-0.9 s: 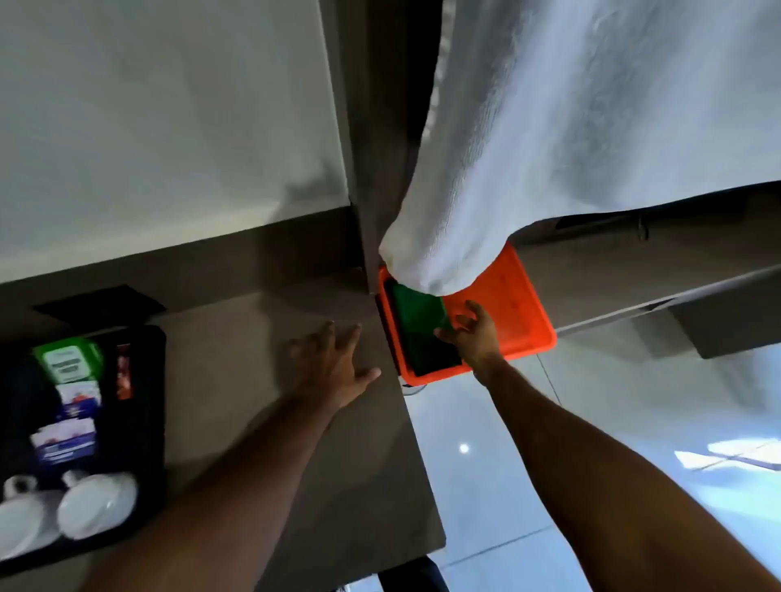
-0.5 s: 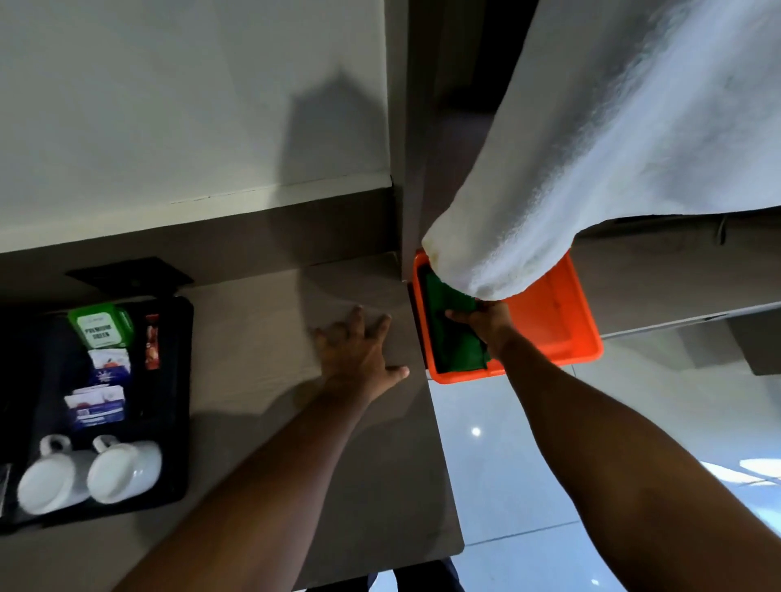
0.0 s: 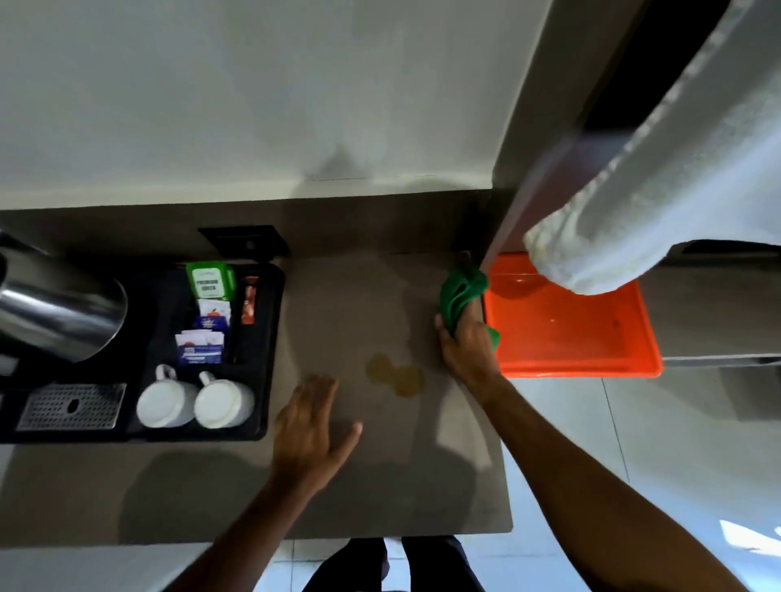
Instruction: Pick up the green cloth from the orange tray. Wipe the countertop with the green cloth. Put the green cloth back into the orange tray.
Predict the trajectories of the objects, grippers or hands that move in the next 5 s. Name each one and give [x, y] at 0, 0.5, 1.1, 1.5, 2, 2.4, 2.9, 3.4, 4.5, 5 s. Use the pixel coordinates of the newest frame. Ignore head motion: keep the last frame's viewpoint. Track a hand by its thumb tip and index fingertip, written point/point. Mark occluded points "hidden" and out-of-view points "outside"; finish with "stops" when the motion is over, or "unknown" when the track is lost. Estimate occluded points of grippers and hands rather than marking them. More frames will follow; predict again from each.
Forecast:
green cloth: [464, 303] [416, 338] [404, 332] [421, 332] [408, 327] [409, 485] [395, 308] [405, 520] [523, 333] [524, 324]
left hand: [358, 423]/[331, 382] [334, 464]/[322, 412] [332, 461]/[322, 410] [332, 459]/[320, 411] [329, 461]/[314, 408] [328, 460]/[315, 410] [329, 462]/[315, 411] [327, 466]/[317, 414] [446, 372]/[420, 317] [458, 363]/[428, 308]
right hand: [441, 323]/[464, 305] [384, 347]/[393, 313] [373, 341]/[385, 313] [394, 339]/[406, 312] [389, 338]/[391, 311] [387, 509]/[387, 468] [374, 323]/[377, 297] outside/[371, 518] [529, 318]/[518, 311] [532, 320]/[532, 317]

